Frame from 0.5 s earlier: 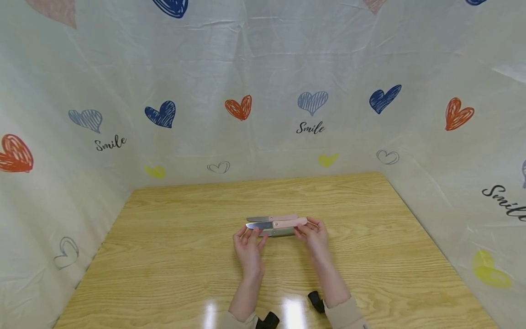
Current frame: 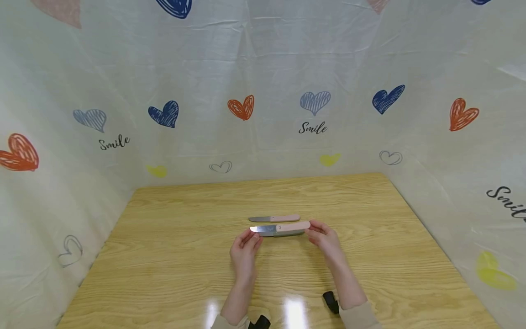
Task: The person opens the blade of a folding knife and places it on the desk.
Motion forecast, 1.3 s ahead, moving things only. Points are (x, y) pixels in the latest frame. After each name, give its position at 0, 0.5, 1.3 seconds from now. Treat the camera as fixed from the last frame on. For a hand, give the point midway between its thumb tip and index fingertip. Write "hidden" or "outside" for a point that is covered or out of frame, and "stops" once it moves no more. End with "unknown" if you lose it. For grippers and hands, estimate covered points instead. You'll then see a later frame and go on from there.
pink-handled folding knife: (280, 228) (280, 234) (280, 248)
left hand: (251, 234) (248, 241) (249, 255)
right hand: (306, 228) (306, 235) (304, 250)

